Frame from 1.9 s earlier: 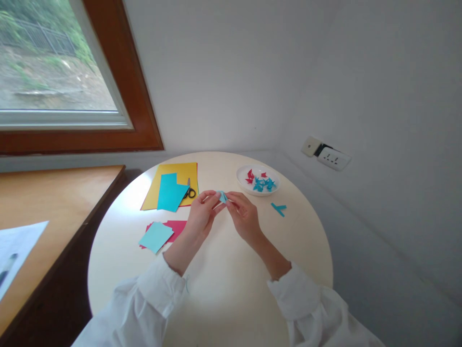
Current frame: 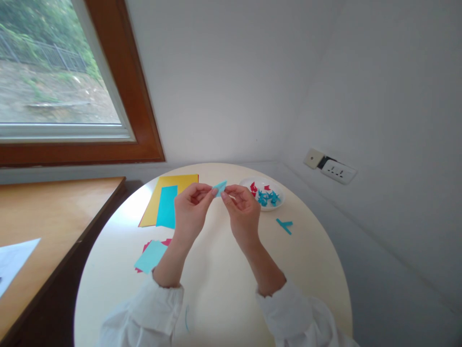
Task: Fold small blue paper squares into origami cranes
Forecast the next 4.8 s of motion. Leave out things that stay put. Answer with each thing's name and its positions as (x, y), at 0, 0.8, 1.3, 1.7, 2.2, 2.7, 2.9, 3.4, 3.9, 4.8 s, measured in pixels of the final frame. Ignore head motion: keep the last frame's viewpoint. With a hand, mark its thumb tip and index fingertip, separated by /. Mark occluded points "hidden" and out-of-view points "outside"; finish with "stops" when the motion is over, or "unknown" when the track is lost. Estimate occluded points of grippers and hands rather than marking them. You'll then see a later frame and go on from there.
folded light blue origami paper: (220, 189) (218, 190) (216, 195) (214, 193) (216, 198) (215, 199) (217, 198) (219, 195) (223, 196) (220, 199)
left hand: (220, 190)/(213, 191) (218, 190)/(214, 189) (220, 191)/(217, 192) (214, 191)/(214, 193) (218, 192)/(216, 196) (217, 193)/(214, 192) (216, 193)/(213, 192) (216, 191)/(213, 195) (220, 195)/(215, 192) (226, 200)/(219, 206)
right hand: (222, 193)/(226, 191) (220, 195)/(219, 189) (217, 199)/(219, 192) (216, 197)/(215, 196) (220, 197)/(220, 202) (215, 205)/(217, 204) (220, 200)/(220, 202) (224, 194)/(223, 199) (231, 191)/(228, 199) (222, 201)/(223, 207)

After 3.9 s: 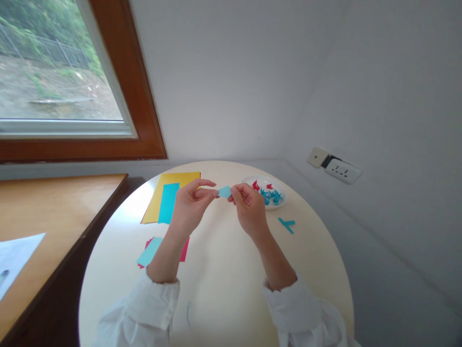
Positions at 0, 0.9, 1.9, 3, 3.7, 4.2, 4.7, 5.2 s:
left hand: (221, 191)/(216, 188) (228, 196)/(220, 202) (221, 190)/(219, 191) (221, 191)/(223, 192) (226, 199)/(225, 195) (227, 196)/(223, 197) (223, 190)/(220, 195) (230, 194)/(223, 193)
right hand: (233, 186)/(230, 195) (223, 197)/(224, 203) (221, 201)/(219, 188) (225, 198)/(225, 188) (230, 198)/(229, 196) (228, 194)/(227, 193) stops

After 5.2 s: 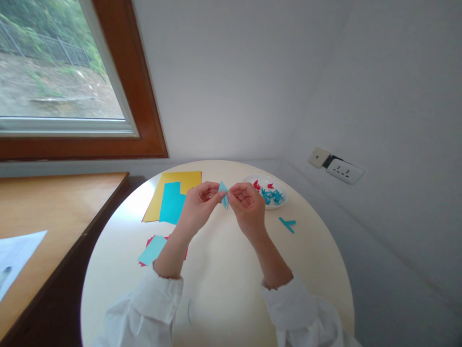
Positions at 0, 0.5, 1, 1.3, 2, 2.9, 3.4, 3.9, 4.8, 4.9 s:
left hand: (232, 193)/(225, 192) (229, 191)/(223, 193) (223, 188)/(213, 177) (223, 188)/(221, 189) (223, 185)/(222, 189) (226, 191)/(227, 193) (229, 190)/(226, 195) (232, 192)/(229, 199) (233, 201)/(226, 215) (233, 204)/(225, 218)
right hand: (228, 192)/(231, 191) (228, 192)/(229, 190) (226, 194)/(224, 188) (226, 196)/(225, 187) (223, 198)/(224, 185) (225, 192)/(227, 189) (225, 192)/(227, 191) (227, 190)/(229, 191) (232, 190)/(236, 202) (238, 186)/(241, 198)

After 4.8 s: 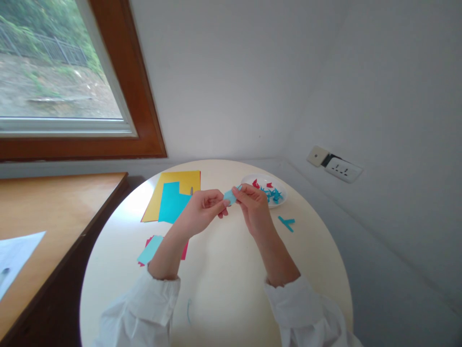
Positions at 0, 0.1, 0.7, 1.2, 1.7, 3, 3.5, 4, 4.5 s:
folded light blue origami paper: (230, 197) (231, 197) (229, 199) (228, 193) (227, 190) (225, 183) (223, 183) (224, 186) (222, 183)
left hand: (232, 200)/(225, 214) (232, 203)/(224, 217) (229, 200)/(227, 206) (225, 194)/(225, 193) (227, 191)/(224, 193) (227, 185)/(220, 190) (227, 185)/(215, 187) (228, 189)/(210, 185) (224, 184)/(213, 175)
right hand: (231, 189)/(235, 200) (237, 185)/(240, 197) (233, 192)/(231, 187) (230, 198)/(230, 190) (231, 192)/(231, 191) (229, 186)/(230, 186) (227, 187)/(228, 185) (228, 189)/(235, 178) (225, 187)/(233, 180)

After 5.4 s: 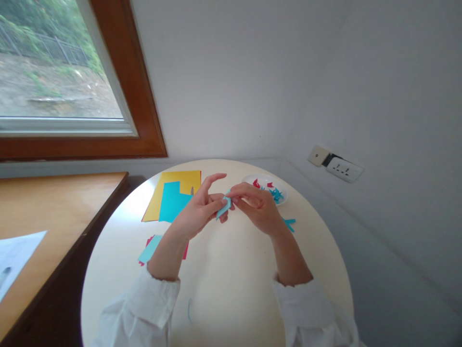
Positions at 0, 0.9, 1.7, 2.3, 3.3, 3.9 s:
folded light blue origami paper: (224, 206) (230, 192) (228, 188) (226, 183) stops
left hand: (231, 199)/(228, 175) (229, 191)/(228, 192) (230, 189)/(228, 191) (228, 187)/(225, 187) (224, 186)/(221, 188) (230, 187)/(215, 179)
right hand: (233, 199)/(225, 198) (240, 189)/(235, 187) (233, 189)/(234, 189) (230, 187)/(231, 188) (228, 189)/(229, 188) (229, 188)/(239, 184)

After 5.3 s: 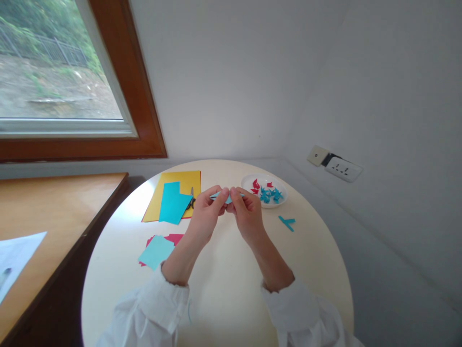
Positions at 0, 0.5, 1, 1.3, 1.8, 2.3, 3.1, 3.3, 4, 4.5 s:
folded light blue origami paper: (227, 199) (230, 198) (229, 197) (227, 193) (228, 188) (229, 187) (229, 186) (228, 186) stops
left hand: (233, 189)/(222, 205) (229, 189)/(218, 208) (231, 190)/(227, 201) (230, 191)/(227, 195) (230, 192)/(227, 187) (233, 194)/(228, 193) (231, 193)/(226, 193) (232, 192)/(226, 194) (229, 190)/(222, 194) (230, 191)/(209, 190)
right hand: (231, 188)/(236, 209) (235, 188)/(238, 209) (234, 192)/(238, 210) (232, 194)/(231, 193) (236, 193)/(232, 193) (234, 195)/(230, 194) (234, 193)/(232, 194) (234, 193)/(231, 194) (230, 193)/(227, 194) (229, 192)/(235, 183)

